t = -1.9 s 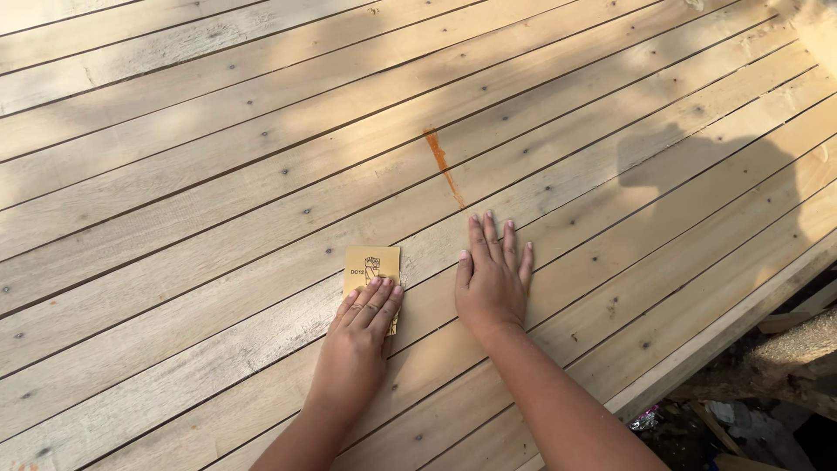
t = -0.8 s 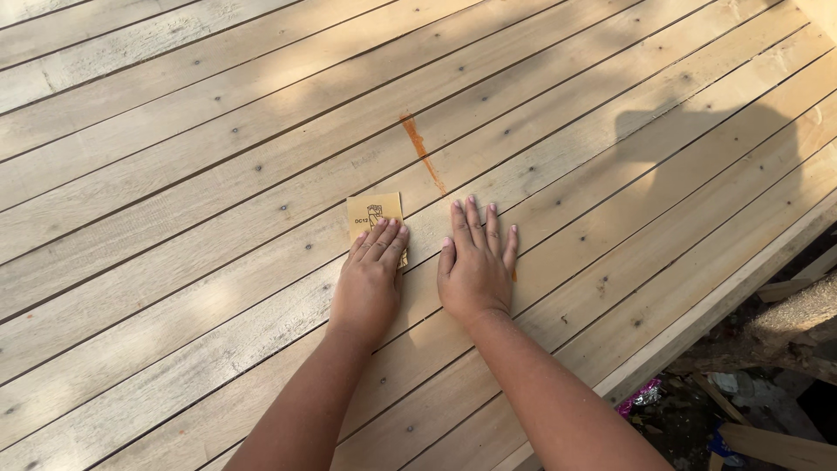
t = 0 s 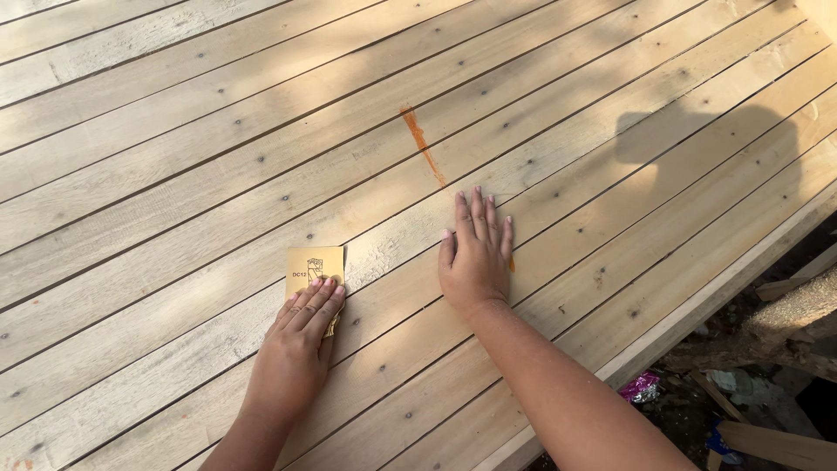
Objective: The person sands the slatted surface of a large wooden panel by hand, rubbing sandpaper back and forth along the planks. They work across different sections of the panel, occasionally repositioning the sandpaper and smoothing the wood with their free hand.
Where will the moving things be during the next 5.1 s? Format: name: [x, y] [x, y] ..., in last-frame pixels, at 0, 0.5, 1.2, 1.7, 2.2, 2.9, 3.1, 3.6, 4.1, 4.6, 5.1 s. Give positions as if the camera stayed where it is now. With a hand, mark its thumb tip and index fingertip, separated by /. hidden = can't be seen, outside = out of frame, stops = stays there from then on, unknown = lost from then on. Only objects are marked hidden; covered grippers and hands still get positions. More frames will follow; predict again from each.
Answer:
folded yellow sandpaper: [314, 272] [363, 231] [368, 243] [321, 283] [403, 222] [408, 219] [328, 281] [374, 243] [386, 223] [405, 199] [292, 307]
left hand: [333, 330]/[342, 288] [384, 281]/[394, 241] [383, 294]/[395, 257] [322, 343]/[345, 307] [404, 275]/[423, 246] [412, 274]/[429, 240] [336, 341]/[352, 307] [386, 296]/[401, 260] [396, 277]/[411, 240] [420, 249]/[428, 216] [279, 347]/[281, 343]
right hand: [448, 234]/[464, 191] [418, 251]/[428, 208] [429, 256]/[437, 205] [459, 241]/[481, 196] [472, 235]/[496, 192] [472, 234]/[495, 190] [455, 238]/[468, 192] [431, 247]/[445, 203] [435, 247]/[446, 204] [433, 246]/[443, 204] [396, 259]/[416, 210]

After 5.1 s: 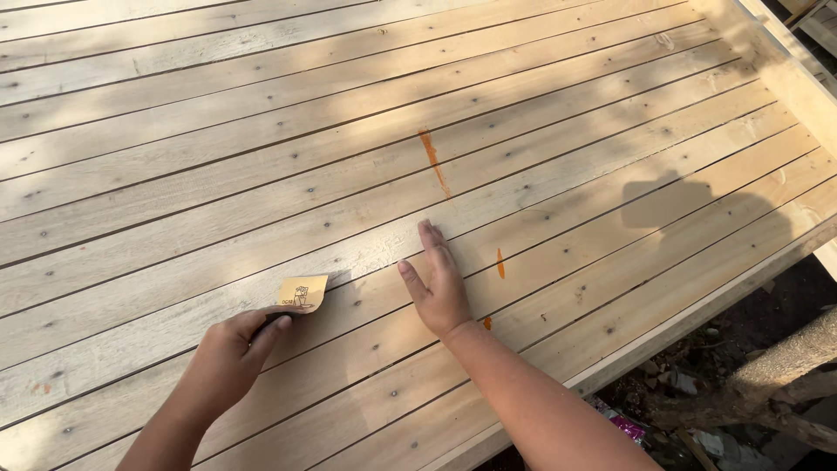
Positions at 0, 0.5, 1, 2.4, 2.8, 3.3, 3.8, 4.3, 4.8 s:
folded yellow sandpaper: [298, 296] [432, 252] [439, 227] [410, 256] [395, 269] [397, 251] [387, 237] [393, 236] [443, 219]
left hand: [282, 330]/[282, 329] [298, 259]/[293, 250] [285, 258]/[267, 225] [287, 260]/[268, 224] [286, 260]/[266, 224] [284, 260]/[265, 225] [271, 261]/[267, 224] stops
right hand: [399, 262]/[422, 221] [437, 269]/[440, 264] [414, 254]/[413, 220] [381, 292]/[383, 254] [368, 305]/[364, 267] [372, 284]/[370, 249] [363, 275]/[358, 240] [380, 271]/[372, 238] [421, 248]/[421, 217]

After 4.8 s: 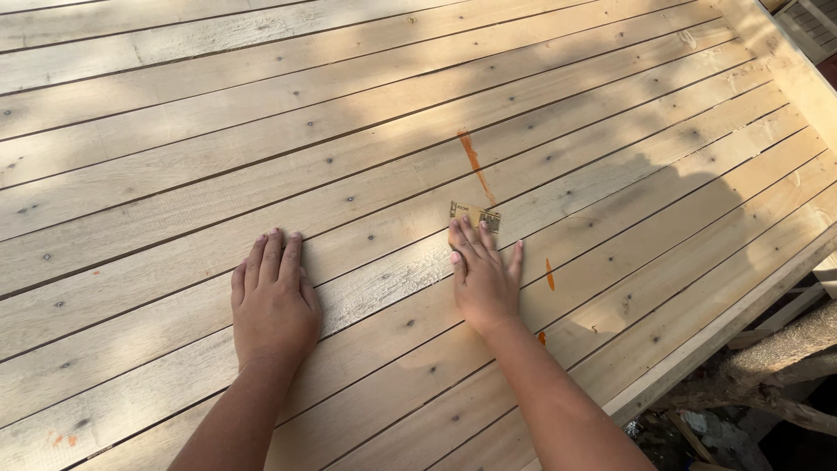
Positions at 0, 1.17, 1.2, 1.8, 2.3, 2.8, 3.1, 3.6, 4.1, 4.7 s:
folded yellow sandpaper: [475, 222] [404, 255] [404, 267] [426, 251] [402, 257] [409, 266] [545, 192] [516, 189] [517, 182] [537, 161]
left hand: [300, 272]/[292, 233] [300, 275]/[291, 234] [299, 275]/[291, 235] [299, 276]/[291, 236] [294, 274]/[284, 235] [289, 270]/[278, 233] [273, 275]/[266, 237] [392, 250]/[363, 217] stops
right hand: [453, 252]/[451, 219] [385, 297]/[377, 258] [383, 312]/[375, 272] [416, 290]/[406, 252] [399, 310]/[387, 275] [390, 322]/[378, 286] [527, 218]/[521, 188] [505, 222]/[496, 190] [508, 216]/[498, 184] [523, 194]/[518, 163]

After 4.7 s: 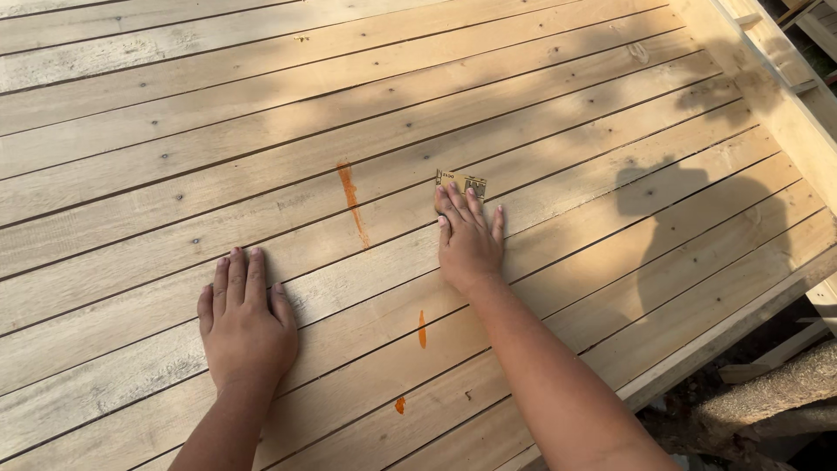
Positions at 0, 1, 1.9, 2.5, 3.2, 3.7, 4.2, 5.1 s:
folded yellow sandpaper: [460, 188] [441, 194] [394, 216] [380, 220] [334, 293] [330, 289] [343, 267] [322, 271]
left hand: [276, 287]/[252, 250] [282, 288]/[258, 249] [283, 286]/[265, 248] [231, 300]/[219, 259] [236, 298]/[223, 257] [235, 297]/[222, 254] [236, 298]/[223, 257] [206, 294]/[195, 261]
right hand: [443, 224]/[441, 190] [421, 234]/[418, 201] [381, 261]/[371, 225] [362, 267]/[354, 231] [321, 346]/[308, 303] [326, 341]/[305, 300] [337, 316]/[321, 275] [311, 323]/[302, 284]

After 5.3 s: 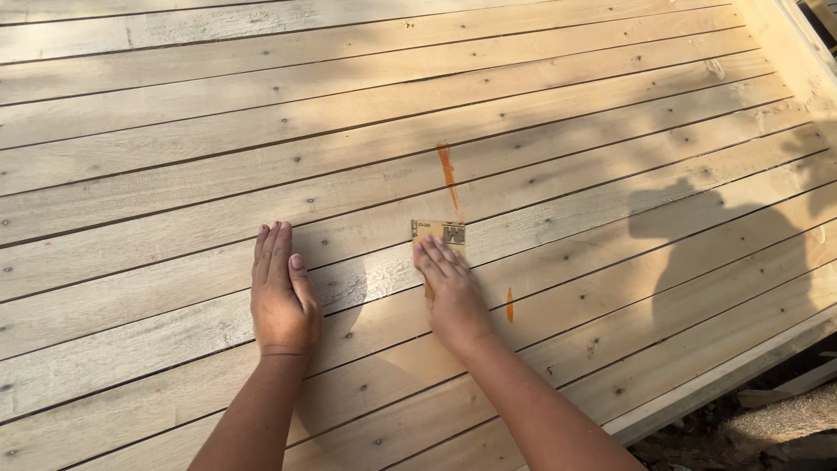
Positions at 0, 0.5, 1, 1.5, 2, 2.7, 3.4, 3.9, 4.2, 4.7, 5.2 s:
folded yellow sandpaper: [438, 237] [346, 260] [525, 208] [639, 185] [650, 183] [638, 196] [648, 196] [636, 208] [650, 178] [644, 196] [637, 191]
left hand: [292, 256]/[286, 224] [294, 254]/[289, 224] [277, 260]/[268, 231] [520, 228]/[510, 195] [523, 217]/[514, 186] [523, 199]/[513, 169] stops
right hand: [435, 283]/[421, 246] [347, 317]/[330, 279] [509, 241]/[504, 207] [630, 215]/[632, 183] [626, 213]/[625, 184] [619, 217]/[619, 185] [624, 219]/[626, 189] [618, 234]/[616, 203] [625, 204]/[626, 174] [627, 224]/[627, 194] [621, 225]/[618, 197]

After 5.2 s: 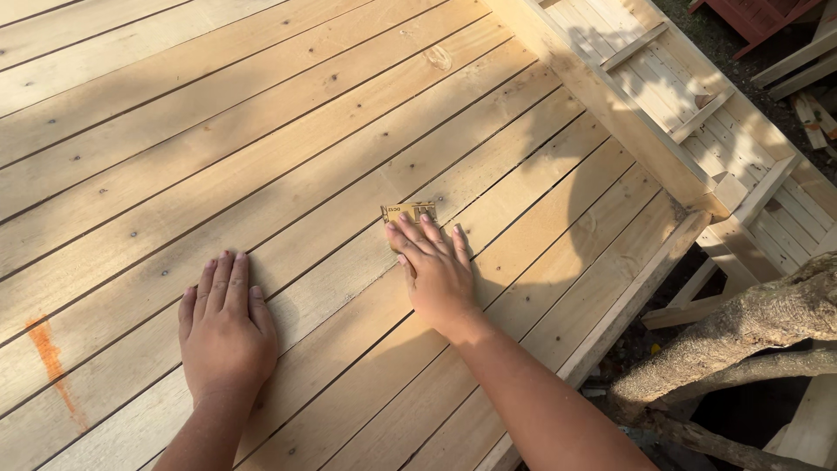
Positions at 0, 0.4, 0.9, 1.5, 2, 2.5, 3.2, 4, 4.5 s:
folded yellow sandpaper: [409, 216] [390, 256] [401, 231] [389, 240] [373, 269] [369, 264] [349, 263] [338, 243] [334, 259]
right hand: [404, 260]/[391, 229] [385, 297]/[373, 259] [386, 271]/[381, 233] [383, 287]/[367, 242] [362, 301]/[352, 261] [362, 308]/[347, 265] [347, 316]/[326, 272] [335, 296]/[319, 256] [337, 313]/[313, 273]

